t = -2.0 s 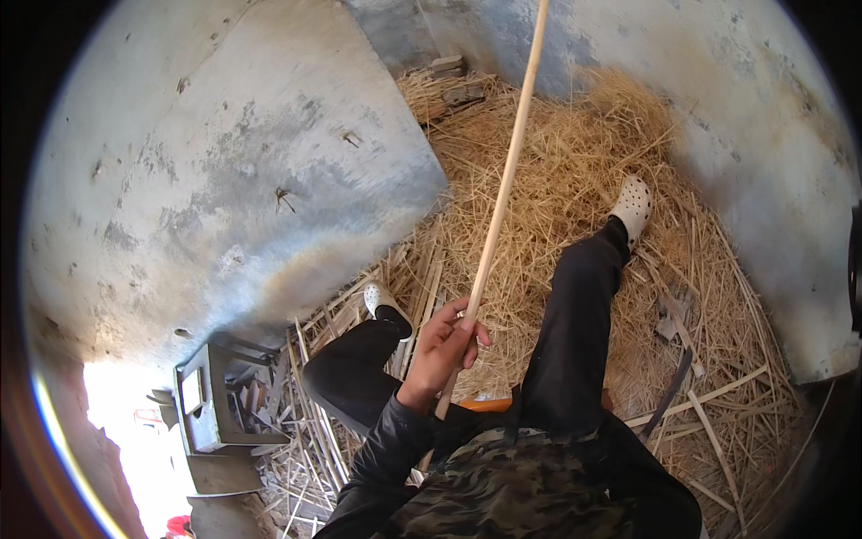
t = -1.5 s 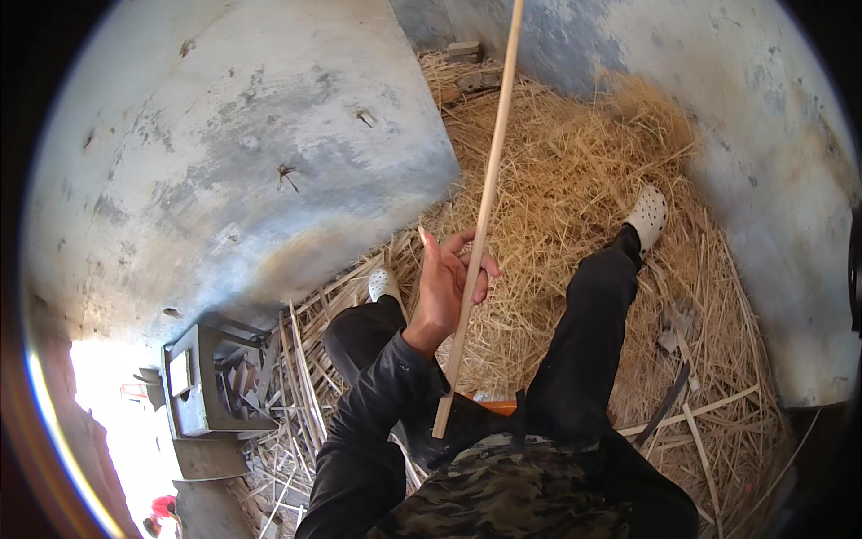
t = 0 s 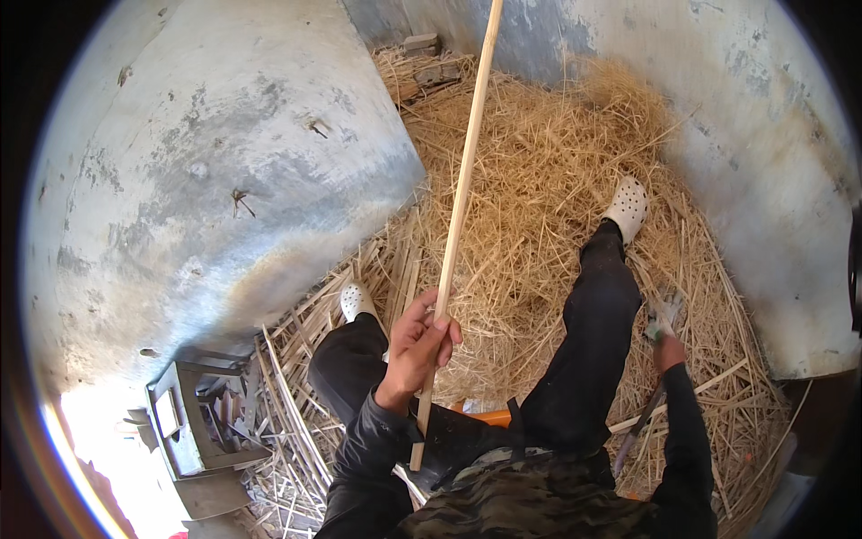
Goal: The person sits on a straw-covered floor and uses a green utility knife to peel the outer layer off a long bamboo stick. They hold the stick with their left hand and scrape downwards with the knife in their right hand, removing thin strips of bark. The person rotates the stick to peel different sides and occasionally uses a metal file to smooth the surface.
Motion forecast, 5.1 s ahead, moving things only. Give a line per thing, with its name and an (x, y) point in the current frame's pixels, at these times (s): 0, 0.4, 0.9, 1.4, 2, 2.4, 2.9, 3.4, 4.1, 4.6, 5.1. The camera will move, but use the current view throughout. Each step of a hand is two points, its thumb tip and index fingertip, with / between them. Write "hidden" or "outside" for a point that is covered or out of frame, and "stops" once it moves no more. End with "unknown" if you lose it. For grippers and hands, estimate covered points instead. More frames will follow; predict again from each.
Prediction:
long bamboo stick: (461, 209) (488, 204) (518, 125) (473, 166) (454, 161) (457, 176) (446, 170) (455, 182) (451, 182) (455, 198) (450, 200)
green utility knife: (656, 331) (554, 199) (546, 114) (492, 181) (489, 209) (472, 254) (465, 243) (474, 217) (458, 272) (464, 249) (478, 204)
left hand: (443, 318)/(448, 289) (465, 330)/(468, 296) (477, 270)/(491, 273) (464, 273)/(479, 268) (445, 276)/(460, 275) (450, 287)/(457, 279) (444, 296)/(449, 286) (450, 324)/(448, 313) (451, 336)/(443, 318) (456, 356)/(435, 331) (458, 363)/(431, 335)
right hand: (659, 336)/(663, 335) (536, 223)/(543, 216) (517, 109)/(514, 127) (460, 190)/(479, 203) (466, 225)/(510, 223) (454, 258)/(496, 240) (443, 270)/(491, 249) (446, 267)/(471, 248) (444, 268)/(495, 246) (449, 251)/(500, 240) (446, 265)/(494, 251)

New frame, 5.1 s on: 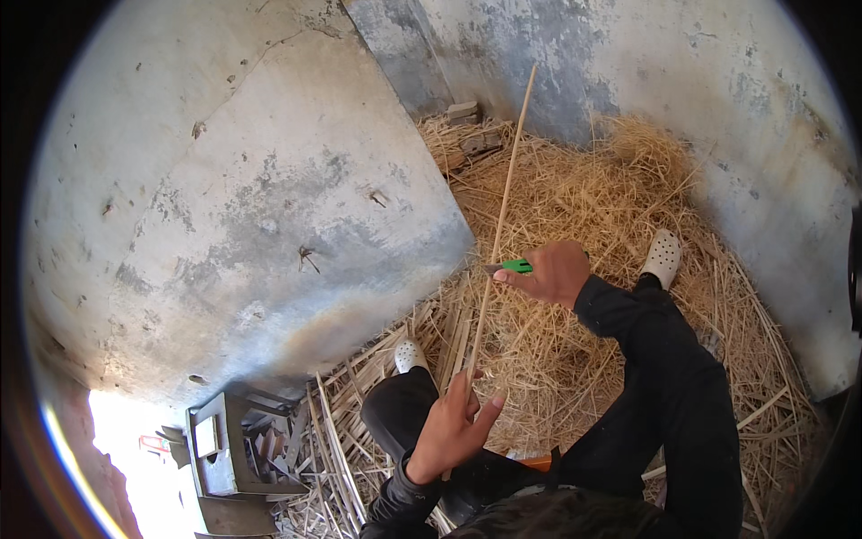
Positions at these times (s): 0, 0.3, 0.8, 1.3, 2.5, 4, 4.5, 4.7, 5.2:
long bamboo stick: (494, 263) (501, 275) (499, 275) (497, 277) (479, 275) (481, 278) (483, 283) (481, 286) (482, 295)
green utility knife: (519, 265) (517, 275) (527, 252) (511, 302) (495, 341) (500, 338) (502, 339) (502, 327) (512, 273)
left hand: (499, 398)/(477, 375) (504, 402)/(480, 380) (501, 421)/(480, 396) (495, 446)/(473, 418) (494, 427)/(485, 406) (502, 428)/(488, 407) (505, 440)/(491, 412) (506, 444)/(488, 416) (506, 454)/(486, 424)
right hand: (492, 317)/(534, 306) (494, 307)/(538, 298) (505, 288)/(548, 281) (504, 290)/(547, 286) (480, 351)/(522, 325) (482, 351)/(522, 323) (487, 339)/(528, 318) (487, 340)/(526, 318) (488, 319)/(527, 306)

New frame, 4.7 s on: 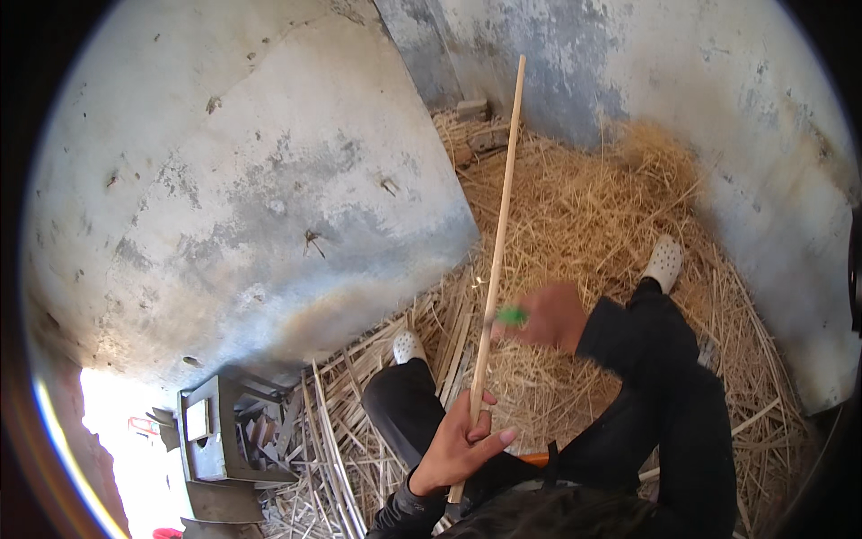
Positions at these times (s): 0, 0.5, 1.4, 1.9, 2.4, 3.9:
long bamboo stick: (496, 274) (497, 283) (514, 281) (489, 268) (490, 268) (495, 276)
green utility knife: (512, 317) (525, 264) (545, 229) (502, 329) (501, 337) (512, 301)
left hand: (513, 432)/(495, 404) (512, 442)/(493, 412) (519, 457)/(495, 420) (514, 422)/(480, 391) (517, 421)/(478, 388) (520, 441)/(473, 398)
right hand: (497, 328)/(535, 310) (500, 307)/(536, 299) (520, 262)/(551, 265) (486, 344)/(528, 321) (486, 337)/(524, 314) (495, 321)/(532, 306)

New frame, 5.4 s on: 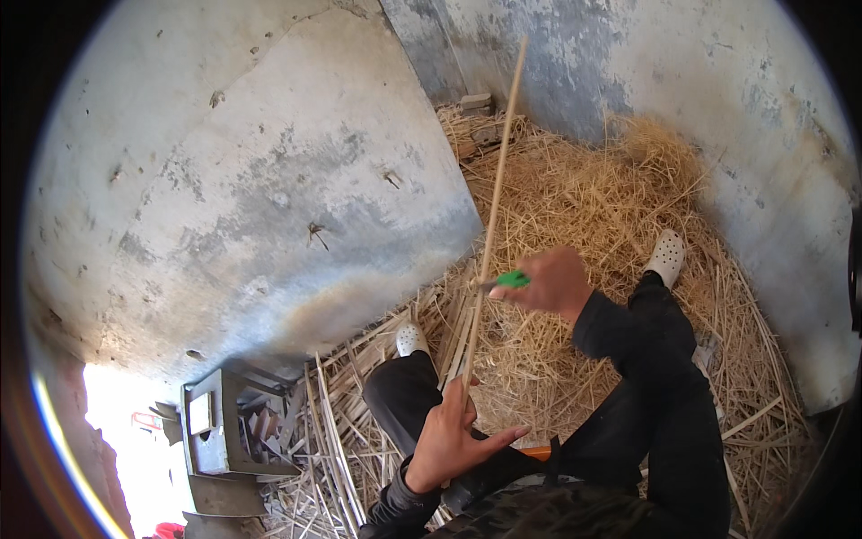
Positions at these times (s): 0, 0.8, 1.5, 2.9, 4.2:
long bamboo stick: (486, 260) (505, 269) (499, 287) (492, 284) (499, 289)
green utility knife: (513, 280) (507, 342) (523, 264) (521, 276) (517, 295)
left hand: (518, 431)/(476, 386) (523, 438)/(478, 395) (517, 462)/(471, 421) (511, 459)/(486, 416) (497, 491)/(470, 447)
right hand: (494, 300)/(534, 287) (493, 333)/(529, 313) (507, 289)/(548, 286) (498, 302)/(533, 295) (512, 282)/(547, 284)

